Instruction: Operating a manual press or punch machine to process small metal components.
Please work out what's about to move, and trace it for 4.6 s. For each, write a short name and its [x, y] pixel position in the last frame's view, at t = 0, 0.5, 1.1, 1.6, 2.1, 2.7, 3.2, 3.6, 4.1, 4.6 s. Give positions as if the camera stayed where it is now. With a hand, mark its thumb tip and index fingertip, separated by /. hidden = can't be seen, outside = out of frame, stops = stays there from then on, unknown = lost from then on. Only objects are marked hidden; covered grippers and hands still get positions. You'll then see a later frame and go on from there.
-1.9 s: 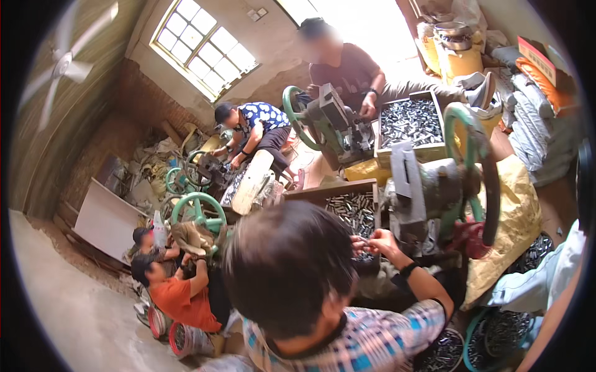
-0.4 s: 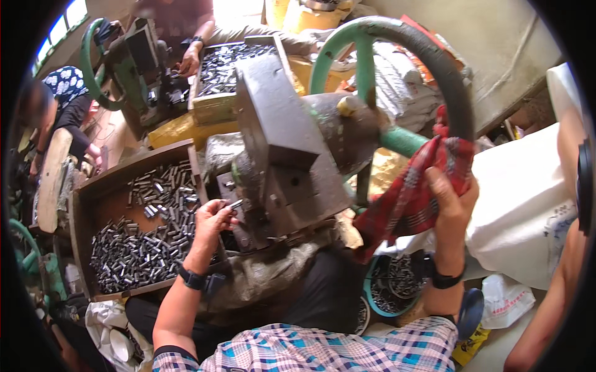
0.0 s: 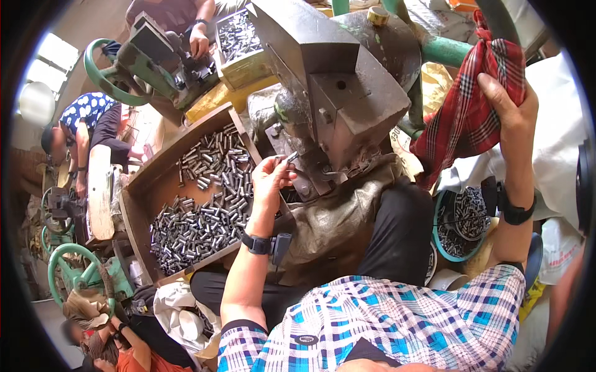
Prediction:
green press handwheel with red plaid cloth: [436, 60] [438, 52] [433, 43] [441, 52] [440, 47] [447, 36] [443, 26] [448, 33] [445, 46] [434, 39]
left hand: [285, 161]/[287, 158] [283, 159]/[285, 154] [293, 155]/[293, 150] [294, 155]/[294, 152] [280, 164]/[281, 158] [287, 158]/[290, 153] [288, 154]/[291, 150] [295, 154]/[297, 150] [298, 153]/[296, 153] [257, 205]/[250, 197]
right hand: [483, 79]/[480, 65] [488, 71]/[483, 59] [488, 51]/[481, 39] [469, 121]/[476, 93] [501, 69]/[496, 58] [509, 44]/[510, 37] [487, 40]/[468, 5] [514, 66]/[510, 52] [500, 124]/[504, 106] [500, 71]/[498, 52]

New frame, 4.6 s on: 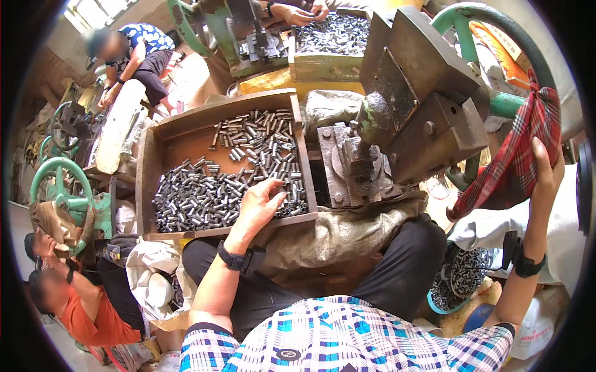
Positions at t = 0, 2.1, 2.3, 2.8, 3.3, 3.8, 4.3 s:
green press handwheel with red plaid cloth: [494, 102] [477, 62] stops
small metal sleeve and pin: hidden [293, 190] [291, 190] [293, 189] [297, 213] [288, 213] hidden
left hand: [284, 195]/[280, 185] [286, 188]/[287, 190] [284, 189]/[289, 185] [282, 188]/[288, 185] [293, 216]/[297, 209] [289, 220]/[296, 200] [258, 191]/[258, 186]
right hand: [539, 144]/[540, 129] [301, 191]/[301, 184] [297, 197]/[299, 190] [304, 187]/[302, 190] [305, 206]/[304, 204] [287, 213]/[286, 205] [287, 158]/[281, 154]

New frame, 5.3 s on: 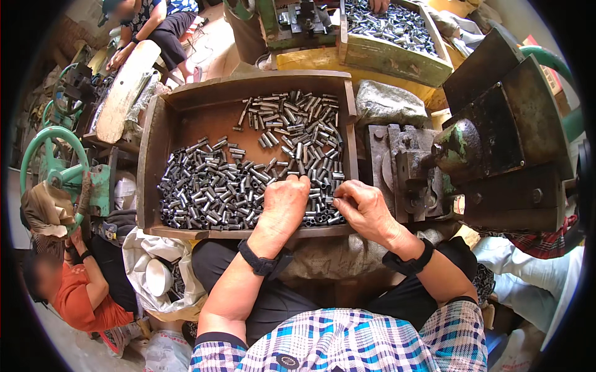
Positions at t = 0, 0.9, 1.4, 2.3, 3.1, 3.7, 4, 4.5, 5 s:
green press handwheel with red plaid cloth: [568, 128] [568, 128] [568, 128] [568, 128] [568, 128] [550, 155] [551, 155] [564, 161] [553, 163]
small metal sleeve and pin: hidden [329, 193] [328, 194] [334, 205] [320, 188] [378, 162] [384, 156] [392, 168] [391, 168]
left hand: [302, 190]/[299, 188] [316, 187]/[321, 186] [314, 187]/[317, 187] [325, 198]/[330, 200] [320, 190]/[322, 188] [372, 162]/[371, 159] [376, 156]/[376, 155] [392, 166]/[390, 164] [391, 167]/[387, 167]
right hand: [338, 201]/[343, 197] [343, 194]/[341, 192] [341, 194]/[342, 192] [346, 202]/[347, 201] [414, 265]/[424, 242] [542, 232]/[552, 219] [567, 224]/[572, 206] unknown

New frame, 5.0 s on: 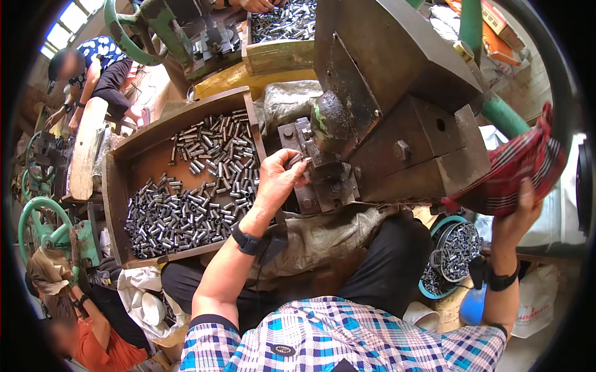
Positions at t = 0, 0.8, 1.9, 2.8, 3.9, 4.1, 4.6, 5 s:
green press handwheel with red plaid cloth: [489, 98] [511, 92] [503, 84] [489, 90] stops
small metal sleeve and pin: hidden hidden hidden hidden [258, 186] [259, 201] stops
left hand: [305, 160]/[303, 161] [299, 163]/[304, 154] [245, 202]/[244, 193] [245, 208]/[245, 202] [250, 195]/[254, 194] [249, 199]/[254, 194] [248, 201]/[255, 196] [251, 203]/[258, 199]
right hand: [524, 186]/[531, 159] [557, 91]/[538, 74] [558, 146]/[563, 131] [243, 178]/[238, 173] [269, 197]/[265, 192] [270, 200]/[269, 201] stops

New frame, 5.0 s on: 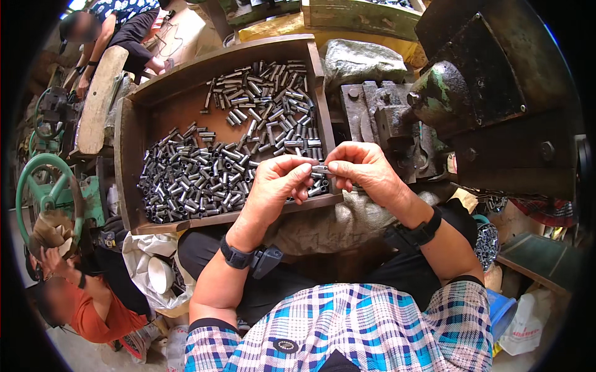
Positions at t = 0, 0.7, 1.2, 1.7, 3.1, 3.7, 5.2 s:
small metal sleeve and pin: [319, 168] [316, 169] [321, 163] [329, 249] [346, 324] [319, 341] [328, 320]
left hand: [308, 167]/[314, 163] [306, 168]/[311, 169] [307, 163]/[312, 164] [317, 247]/[322, 243] [334, 328]/[340, 315] [318, 338]/[357, 324] [321, 320]/[327, 312]
right hand: [333, 165]/[328, 165] [331, 166]/[330, 169] [330, 161]/[329, 164] [343, 249]/[340, 245] [361, 328]/[354, 323] [334, 337]/[332, 335] [334, 324]/[337, 319]

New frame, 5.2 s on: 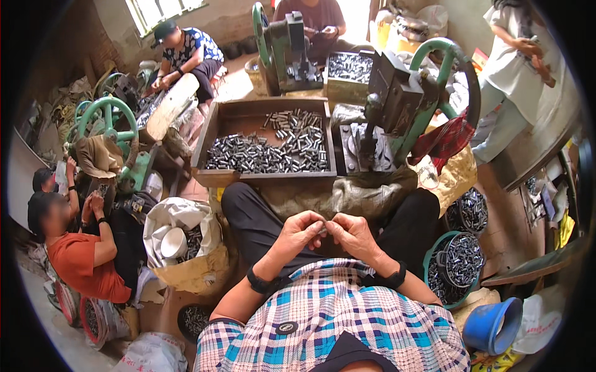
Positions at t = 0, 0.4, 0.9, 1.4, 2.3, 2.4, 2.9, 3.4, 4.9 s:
small metal sleeve and pin: [325, 226] [325, 208] hidden hidden hidden hidden hidden hidden hidden
small metal sleeve and pin: hidden hidden hidden hidden [320, 179] [320, 181] [321, 188] [322, 188] [326, 190]
short hollow metal sleeve: hidden hidden [285, 152] [289, 159] [300, 176] [301, 180] [300, 187] [301, 188] [306, 187]
left hand: [320, 223]/[325, 223] [329, 212]/[329, 203] [295, 155]/[293, 154] [298, 161]/[295, 158] [311, 175]/[314, 176] [312, 178]/[314, 178] [312, 185]/[316, 185] [312, 185]/[316, 187] [318, 185]/[320, 187]
right hand: [329, 223]/[332, 231] [329, 204]/[333, 215] [321, 151]/[322, 150] [314, 153]/[314, 152] [331, 175]/[330, 178] [332, 176]/[330, 180] [333, 183]/[331, 185] [333, 183]/[331, 185] [336, 187]/[337, 191]

